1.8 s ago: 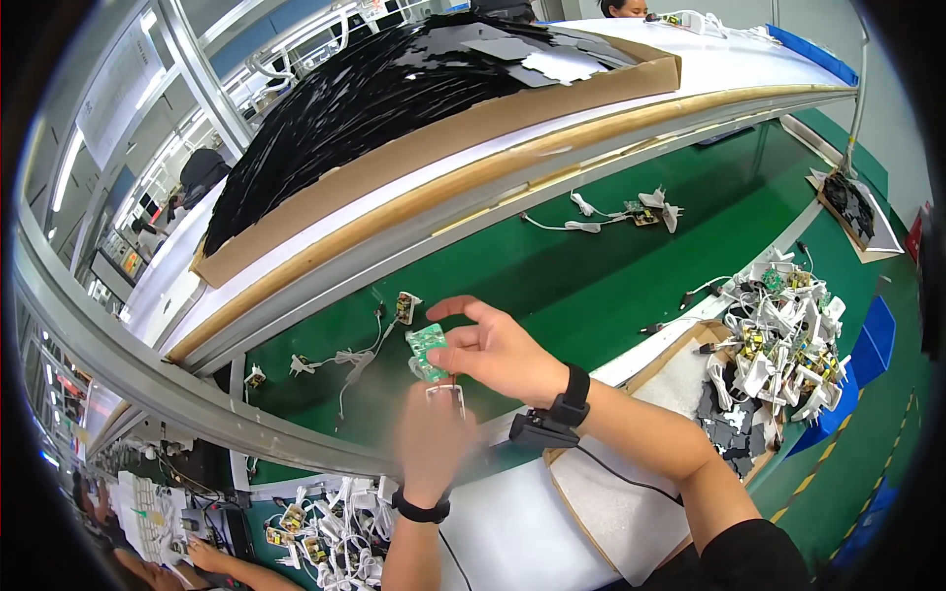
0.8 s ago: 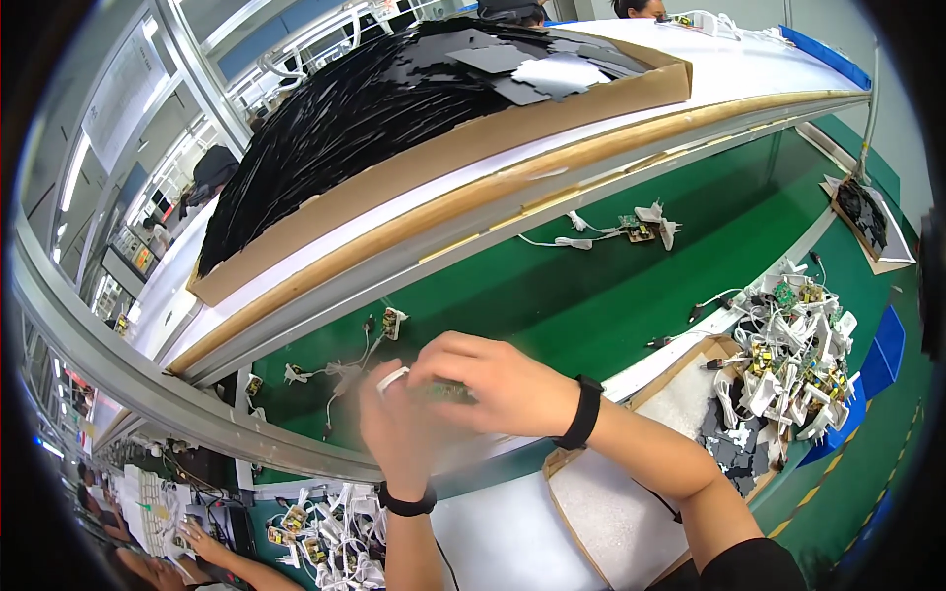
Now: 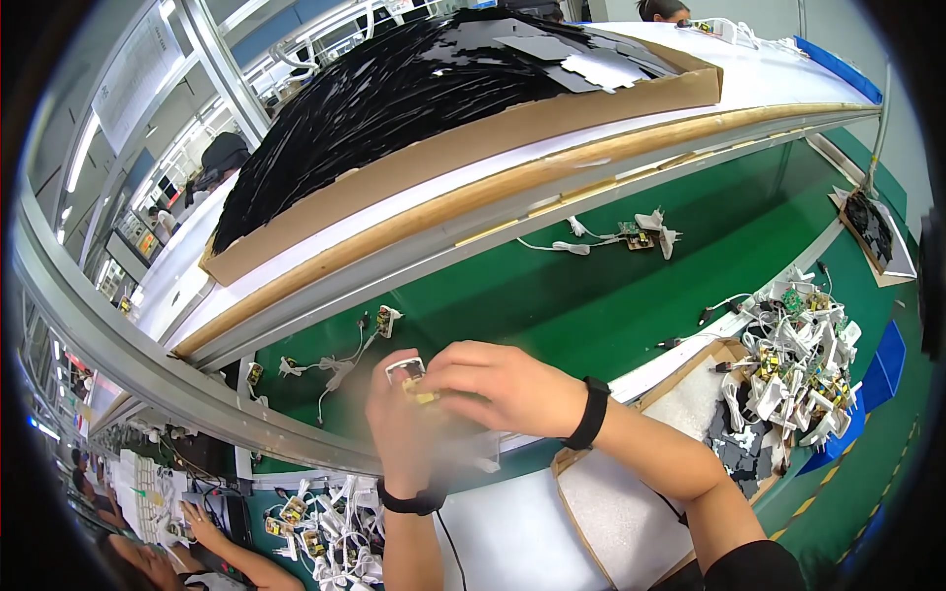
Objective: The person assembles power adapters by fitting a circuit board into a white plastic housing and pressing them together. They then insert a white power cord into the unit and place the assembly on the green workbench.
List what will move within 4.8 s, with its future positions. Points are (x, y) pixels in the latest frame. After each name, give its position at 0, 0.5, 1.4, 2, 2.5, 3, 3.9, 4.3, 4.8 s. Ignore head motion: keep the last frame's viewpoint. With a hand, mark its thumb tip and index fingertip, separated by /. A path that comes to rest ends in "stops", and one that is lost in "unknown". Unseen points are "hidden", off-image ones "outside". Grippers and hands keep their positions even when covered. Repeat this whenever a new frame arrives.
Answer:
white power adapter with circuit board and cord: (412, 381) (417, 382) (426, 392) (419, 394) (431, 386) (437, 380) (365, 348) stops
white power adapter with circuit board and cord: (628, 228) (628, 228) (628, 228) (628, 228) (628, 228) (628, 228) (628, 228) (484, 287) (482, 338)
left hand: (393, 367)/(407, 355) (394, 373)/(415, 355) (404, 380)/(434, 364) (400, 382)/(431, 370) (408, 378)/(442, 369) (435, 383)/(444, 363) (419, 426)/(391, 392) (419, 441)/(394, 405) (457, 435)/(464, 413)
right hand: (452, 407)/(426, 387) (451, 407)/(428, 390) (448, 382)/(439, 367) (446, 408)/(426, 387) (438, 398)/(426, 362) (431, 393)/(414, 362) (474, 302)/(464, 277) (529, 264)/(528, 247) (419, 403)/(445, 391)

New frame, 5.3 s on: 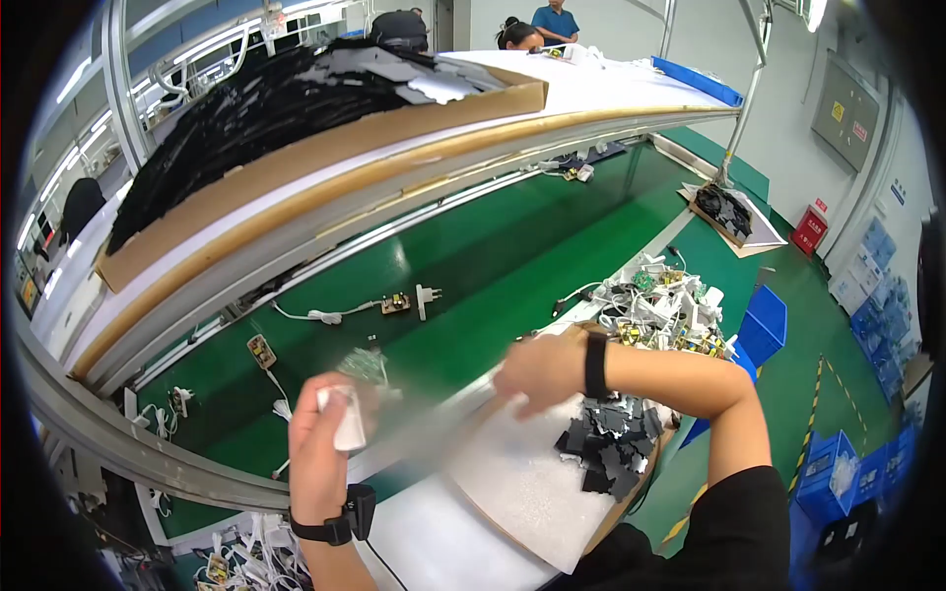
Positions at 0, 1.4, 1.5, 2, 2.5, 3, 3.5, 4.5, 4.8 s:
white power adapter with circuit board and cord: (352, 406) (279, 403) (277, 403) (274, 384) (299, 378) (251, 400) (261, 388) (282, 399) (282, 402)
left hand: (342, 398)/(349, 380) (270, 423)/(291, 380) (266, 422)/(290, 379) (274, 403)/(291, 374) (302, 401)/(308, 389) (233, 401)/(240, 382) (249, 402)/(268, 378) (263, 395)/(290, 376) (264, 393)/(294, 379)
right hand: (513, 418)/(508, 394) (309, 425)/(293, 418) (308, 422)/(292, 415) (304, 415)/(279, 393) (303, 354)/(292, 303) (309, 416)/(275, 398) (307, 415)/(281, 406) (304, 387)/(301, 379) (312, 400)/(301, 385)

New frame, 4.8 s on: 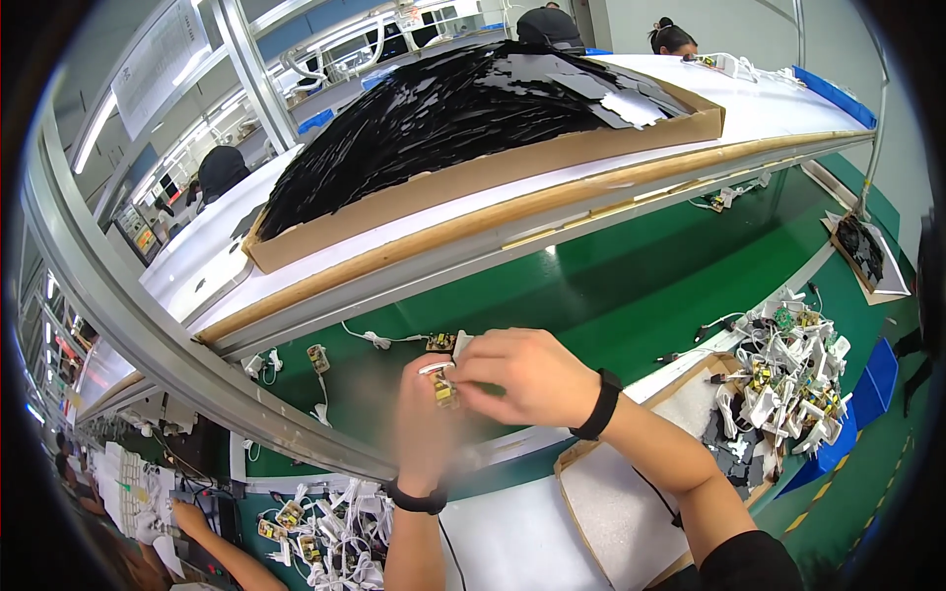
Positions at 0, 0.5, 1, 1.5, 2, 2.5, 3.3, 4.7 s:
white power adapter with circuit board and cord: (440, 383) (434, 381) (450, 375) (448, 395) (517, 256) stops
white power adapter with circuit board and cord: (443, 343) (443, 343) (443, 343) (443, 343) (456, 365) (468, 386) (543, 390) (469, 352)
left hand: (417, 370)/(446, 360) (412, 374)/(441, 359) (439, 382)/(452, 357) (449, 393)/(453, 368) (422, 409)/(420, 394) (425, 365)/(450, 360) (495, 378)/(509, 375) (444, 379)/(453, 357)
right hand: (465, 383)/(459, 369) (452, 389)/(432, 363) (445, 392)/(424, 362) (455, 385)/(434, 378) (383, 397)/(387, 381) (461, 395)/(449, 367) (670, 433)/(659, 403) (485, 378)/(471, 342)

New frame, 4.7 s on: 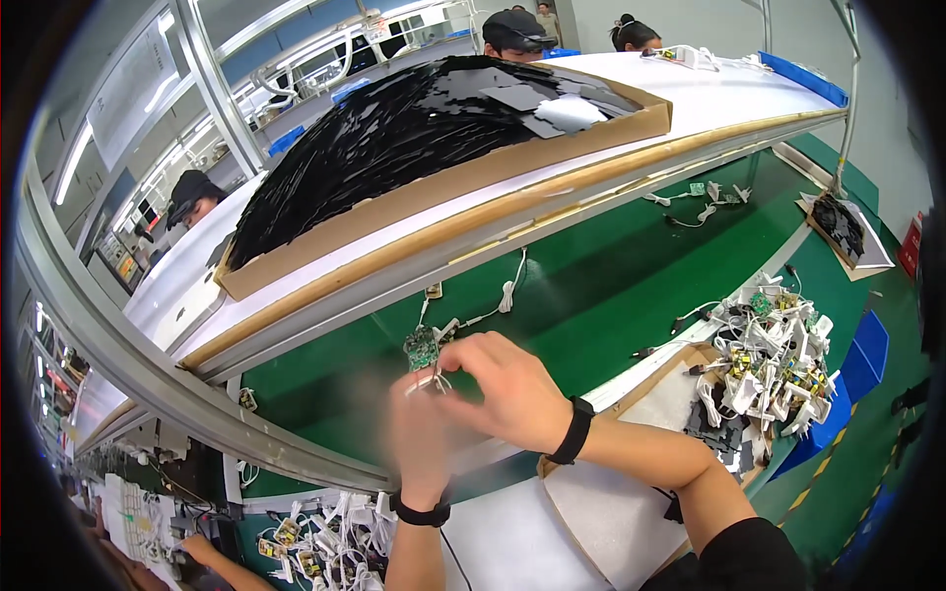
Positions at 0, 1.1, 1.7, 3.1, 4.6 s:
white power adapter with circuit board and cord: (424, 369) (419, 370) (435, 387) (459, 383) (495, 369)
left hand: (416, 392)/(425, 371) (397, 382)/(418, 363) (420, 386)/(442, 369) (445, 390)/(441, 367) (490, 382)/(452, 356)
right hand: (453, 390)/(437, 357) (458, 410)/(438, 392) (453, 383)/(453, 378) (441, 400)/(423, 366) (563, 186)/(533, 208)

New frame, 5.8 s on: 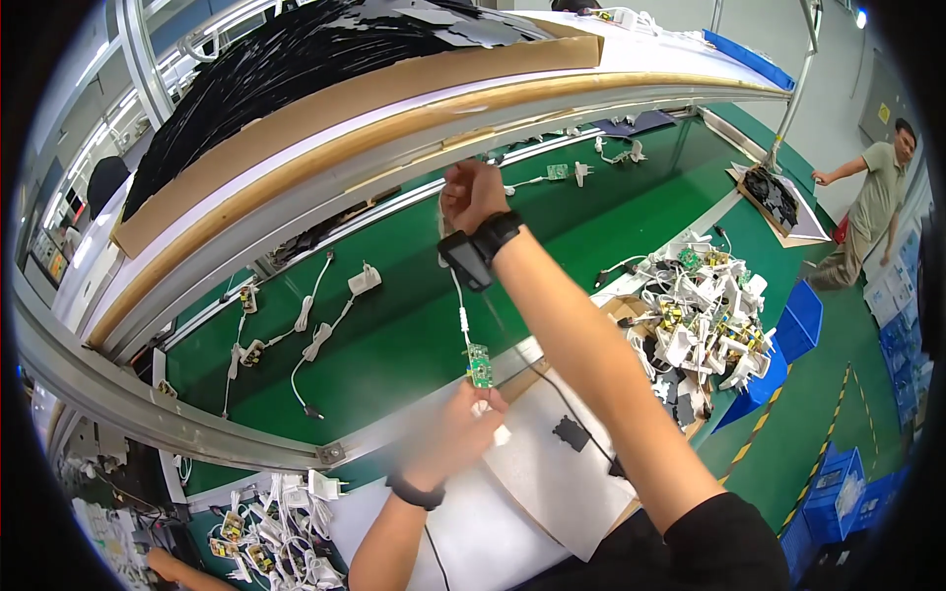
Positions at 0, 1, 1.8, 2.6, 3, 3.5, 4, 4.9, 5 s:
white power adapter with circuit board and cord: (482, 381) (381, 367) (397, 354) (366, 374) (365, 359) (381, 379) (398, 379) (395, 370) (387, 379)
left hand: (492, 416)/(499, 406) (382, 373)/(385, 351) (392, 382)/(406, 368) (340, 374)/(356, 354) (342, 372)/(369, 346) (348, 379)/(383, 355) (372, 375)/(400, 361) (396, 389)/(403, 353) (380, 388)/(390, 357)
right hand: (464, 162)/(462, 165) (484, 422)/(482, 402) (392, 351)/(387, 286) (405, 413)/(378, 402) (408, 403)/(375, 390) (395, 379)/(385, 370) (438, 409)/(404, 378) (402, 394)/(364, 352) (399, 390)/(361, 362)

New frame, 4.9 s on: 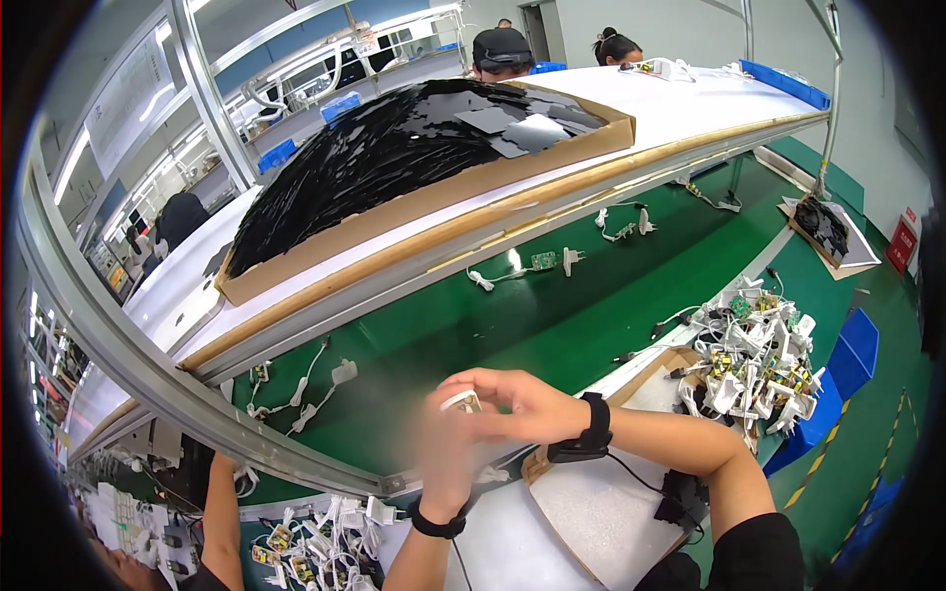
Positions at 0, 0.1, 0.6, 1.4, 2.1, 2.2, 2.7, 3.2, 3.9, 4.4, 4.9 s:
white power adapter with circuit board and cord: (461, 403) (454, 410) (325, 416) (325, 416) (325, 416) (325, 416) (325, 416) (325, 416) (325, 416) hidden hidden
white power adapter with circuit board and cord: (636, 225) (636, 225) (636, 225) (618, 250) (589, 328) (578, 347) (560, 370) (568, 354) (483, 411) (495, 409) (553, 461)
left hand: (463, 413)/(470, 387) (450, 413)/(459, 390) (470, 432)/(460, 413) (492, 430)/(481, 409) (524, 425)/(507, 398) (525, 415)/(507, 390) (505, 404)/(509, 385) (488, 382)/(494, 382) (469, 404)/(495, 393) (484, 422)/(492, 407) (490, 427)/(504, 428)
right hand: (467, 418)/(440, 385) (464, 416)/(435, 393) (457, 313)/(453, 281) (590, 264)/(595, 260) (579, 328)/(572, 317) (560, 344)/(551, 337) (647, 449)/(628, 432) (632, 463)/(626, 457) (507, 427)/(495, 420) (503, 439)/(494, 413) (521, 399)/(513, 344)

